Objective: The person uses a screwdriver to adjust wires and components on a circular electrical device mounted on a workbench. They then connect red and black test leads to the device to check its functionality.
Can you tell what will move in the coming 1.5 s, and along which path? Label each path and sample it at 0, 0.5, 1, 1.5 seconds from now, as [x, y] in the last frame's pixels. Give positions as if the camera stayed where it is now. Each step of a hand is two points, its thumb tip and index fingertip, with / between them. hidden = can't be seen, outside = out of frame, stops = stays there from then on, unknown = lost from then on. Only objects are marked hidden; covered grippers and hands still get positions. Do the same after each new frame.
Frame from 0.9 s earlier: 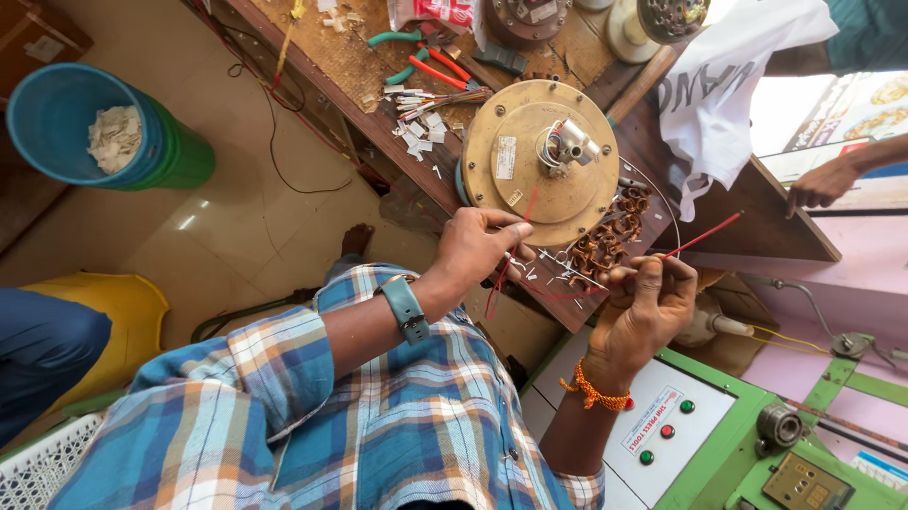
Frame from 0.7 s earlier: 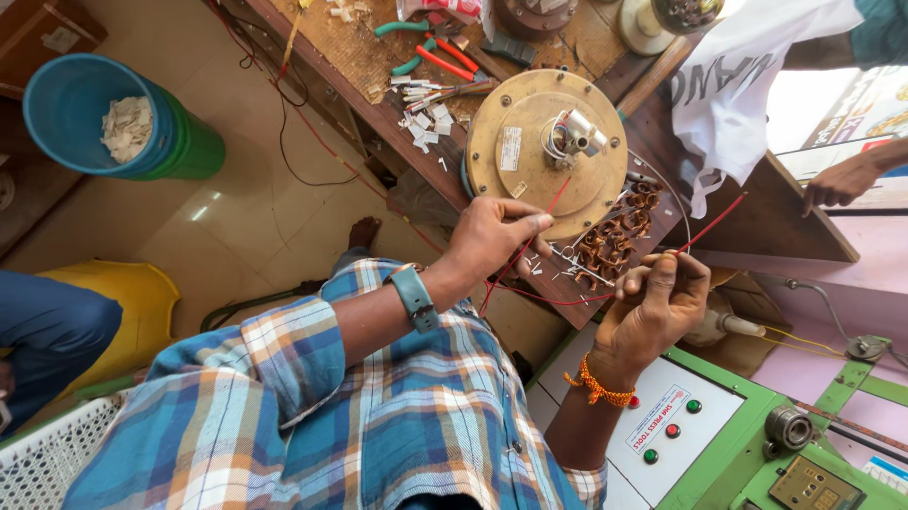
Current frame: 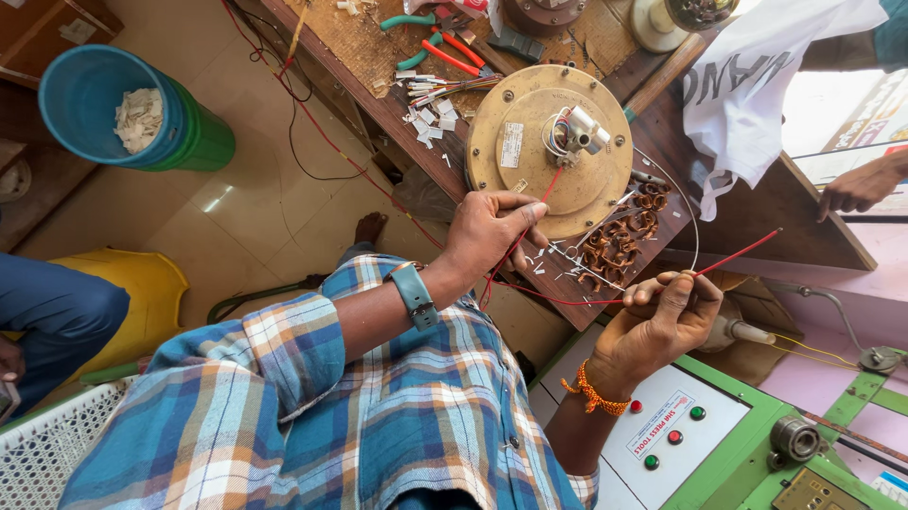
red test lead: [532, 220] [540, 207] [542, 184] [545, 186]
red test lead: [714, 266] [679, 233] [613, 190] [610, 193]
thin white wire: [688, 205] [688, 206] [693, 236] [699, 234]
left hand: [539, 207]/[547, 211] [550, 185]/[559, 197] [542, 181]/[552, 191] [541, 187]/[550, 197]
right hand: [688, 280]/[690, 280] [657, 247]/[668, 240] [611, 209]/[614, 194] [612, 207]/[611, 190]

